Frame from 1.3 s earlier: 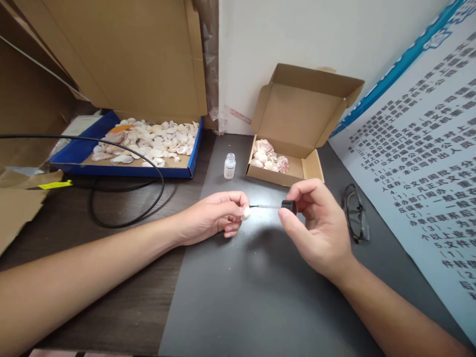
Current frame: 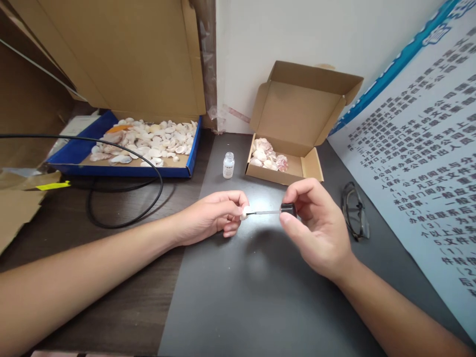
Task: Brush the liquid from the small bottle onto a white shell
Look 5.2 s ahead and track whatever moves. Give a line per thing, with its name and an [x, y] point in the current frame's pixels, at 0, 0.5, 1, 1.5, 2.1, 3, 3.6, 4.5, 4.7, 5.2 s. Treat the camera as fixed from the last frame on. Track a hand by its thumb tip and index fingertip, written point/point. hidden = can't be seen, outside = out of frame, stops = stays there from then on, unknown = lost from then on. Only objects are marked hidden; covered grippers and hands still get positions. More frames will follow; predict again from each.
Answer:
black bottle cap with brush: [283, 209] [283, 208] [281, 207] [283, 208] [282, 210] [278, 207] [276, 199] [285, 207] [279, 210] [279, 211]
right hand: [279, 214]/[287, 207] [279, 211]/[285, 204] [278, 210]/[284, 201] [278, 212]/[284, 205] [276, 217]/[282, 209] [277, 207]/[277, 205] [274, 199]/[276, 195] [279, 212]/[293, 204] [274, 213]/[289, 208] [277, 210]/[290, 208]

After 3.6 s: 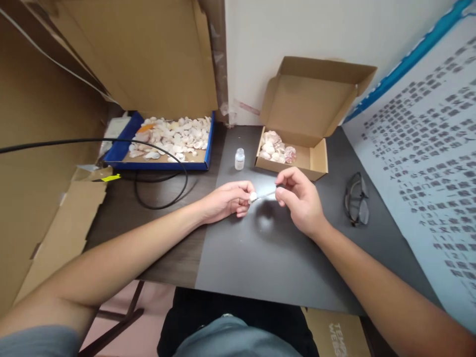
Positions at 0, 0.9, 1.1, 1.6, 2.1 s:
black bottle cap with brush: [277, 188] [283, 195] [279, 198] stops
right hand: [275, 189]/[277, 185] [278, 199]/[289, 193] [274, 199]/[287, 196] stops

